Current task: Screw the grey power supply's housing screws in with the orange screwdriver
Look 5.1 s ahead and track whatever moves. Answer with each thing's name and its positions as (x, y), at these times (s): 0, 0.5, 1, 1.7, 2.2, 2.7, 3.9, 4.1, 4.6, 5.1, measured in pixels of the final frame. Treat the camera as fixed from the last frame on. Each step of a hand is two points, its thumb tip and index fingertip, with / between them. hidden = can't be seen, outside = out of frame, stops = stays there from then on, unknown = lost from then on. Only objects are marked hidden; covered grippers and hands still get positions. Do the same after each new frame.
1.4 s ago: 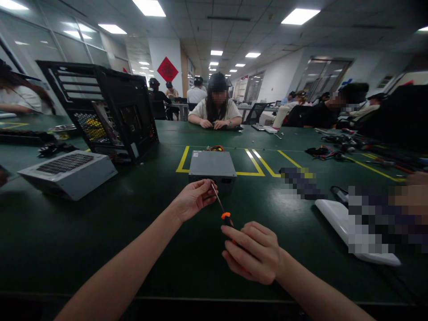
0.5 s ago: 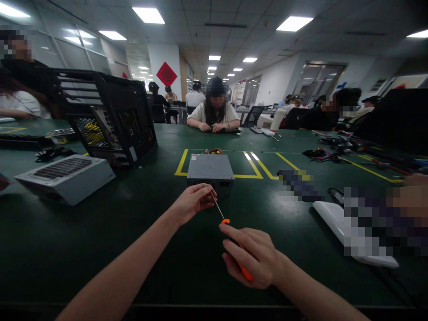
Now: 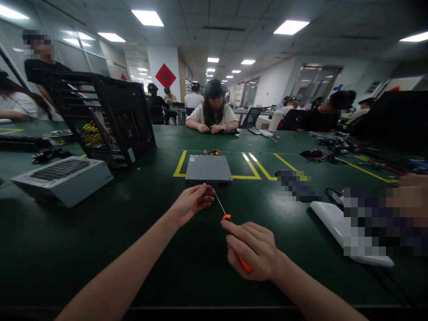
orange and black screwdriver: (229, 221) (241, 215) (241, 215) (238, 212) (238, 213) (242, 210) (251, 204) (254, 204) (250, 204) (248, 204)
left hand: (207, 186)/(211, 189) (206, 187)/(206, 199) (209, 191)/(208, 197) (205, 192)/(209, 189) (206, 193)/(212, 187) (203, 202)/(214, 198) (204, 199)/(212, 196) (209, 203)/(215, 202) (213, 202)/(213, 203) (214, 203)/(217, 200)
right hand: (231, 247)/(226, 243) (240, 228)/(236, 227) (239, 224)/(236, 222) (234, 225)/(234, 220) (240, 221)/(238, 221) (244, 213)/(242, 214) (251, 202)/(257, 192) (256, 201)/(261, 187) (246, 205)/(257, 180) (245, 205)/(253, 184)

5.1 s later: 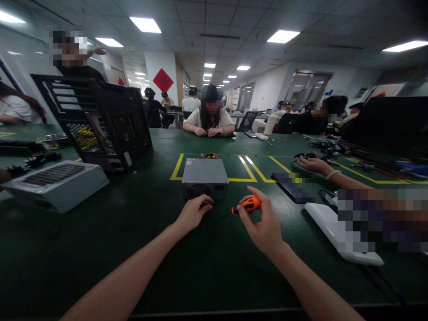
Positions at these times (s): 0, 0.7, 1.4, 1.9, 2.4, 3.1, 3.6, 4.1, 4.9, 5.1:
orange and black screwdriver: (243, 207) (245, 205) (236, 215) (237, 216) (237, 216) (236, 217) (233, 221) (231, 220) (236, 209) (235, 208)
left hand: (210, 206)/(213, 203) (210, 207)/(212, 206) (209, 202)/(210, 200) (211, 204)/(213, 201) (211, 206)/(212, 203) (211, 208)/(213, 207) (210, 204)/(214, 202) (210, 195)/(216, 203) (210, 198)/(215, 203) (210, 199)/(214, 204)
right hand: (241, 208)/(248, 187) (245, 208)/(252, 198) (236, 222)/(238, 213) (237, 223)/(239, 213) (236, 224)/(239, 214) (236, 223)/(238, 213) (233, 231)/(231, 226) (235, 236)/(232, 236) (237, 225)/(232, 225) (236, 224)/(232, 224)

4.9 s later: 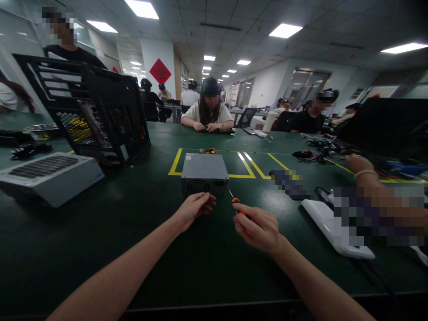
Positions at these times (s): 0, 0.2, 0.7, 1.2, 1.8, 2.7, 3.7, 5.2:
orange and black screwdriver: (237, 205) (237, 204) (235, 203) (237, 208) (237, 209) (239, 203) (241, 198) (240, 194)
left hand: (210, 194)/(215, 199) (210, 194)/(215, 199) (212, 195)/(215, 200) (213, 197)/(216, 201) (207, 195)/(212, 191) stops
right hand: (238, 221)/(234, 220) (237, 219)/(233, 220) (234, 219)/(232, 217) (235, 220)/(235, 214) (233, 222)/(235, 218) (239, 215)/(239, 212) (242, 211)/(240, 205) (245, 209)/(243, 201)

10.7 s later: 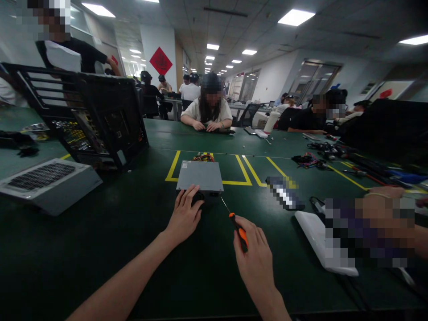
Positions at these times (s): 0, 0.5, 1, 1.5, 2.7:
orange and black screwdriver: (235, 222) (234, 223) (236, 224) (236, 225) (228, 172)
left hand: (199, 210)/(205, 202) (216, 215)/(222, 210) (224, 199)/(227, 198) (222, 198)/(226, 198) (206, 215)/(211, 213)
right hand: (238, 232)/(235, 220) (236, 234)/(231, 220) (238, 233)/(234, 218) (237, 234)/(235, 221) (226, 172)/(225, 172)

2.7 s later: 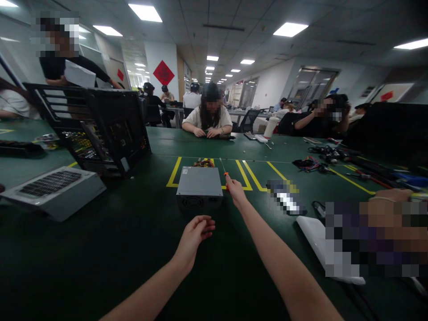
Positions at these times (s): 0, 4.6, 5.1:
left hand: (205, 220)/(210, 218) (36, 200)/(33, 206) unknown

